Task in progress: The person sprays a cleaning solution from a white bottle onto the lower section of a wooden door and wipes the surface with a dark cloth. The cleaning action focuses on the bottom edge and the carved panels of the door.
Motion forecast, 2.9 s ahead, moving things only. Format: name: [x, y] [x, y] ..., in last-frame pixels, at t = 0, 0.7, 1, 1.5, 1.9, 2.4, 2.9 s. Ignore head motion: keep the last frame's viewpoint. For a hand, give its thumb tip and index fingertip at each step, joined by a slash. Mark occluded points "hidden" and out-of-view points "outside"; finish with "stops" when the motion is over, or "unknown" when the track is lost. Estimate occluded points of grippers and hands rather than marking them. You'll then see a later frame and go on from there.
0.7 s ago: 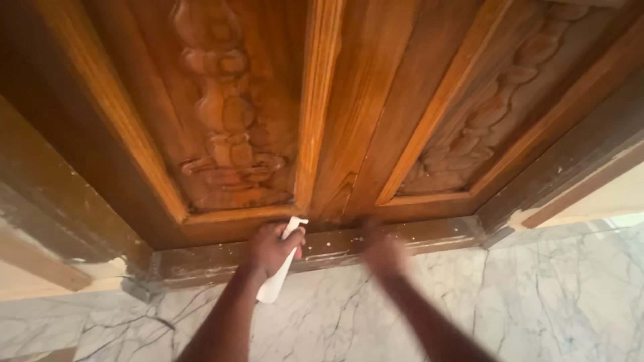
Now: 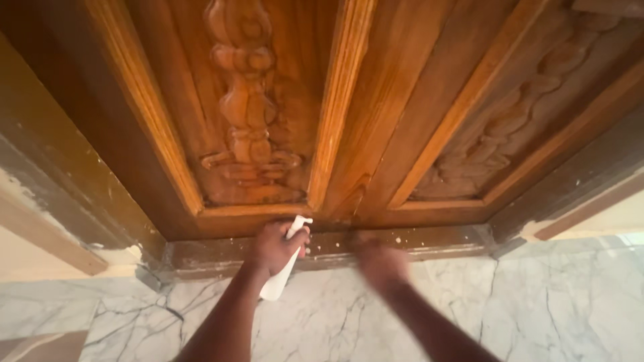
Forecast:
white spray bottle: [286, 258] [290, 260] [289, 260] [290, 260] [262, 256] [268, 272] [276, 276]
small dark cloth: [356, 238] [441, 230] [348, 236] [356, 233] [347, 224] [356, 229] [356, 228]
left hand: [309, 230]/[308, 242] [309, 232]/[307, 244] [308, 233]/[308, 242] [310, 230]/[307, 244] [281, 233]/[266, 216] [287, 262]/[278, 222] [296, 274]/[293, 243]
right hand: [373, 243]/[373, 236] [422, 231]/[425, 227] [365, 249]/[369, 244] [363, 239]/[366, 241] [353, 238]/[352, 216] [360, 245]/[360, 225] [361, 242]/[362, 232]

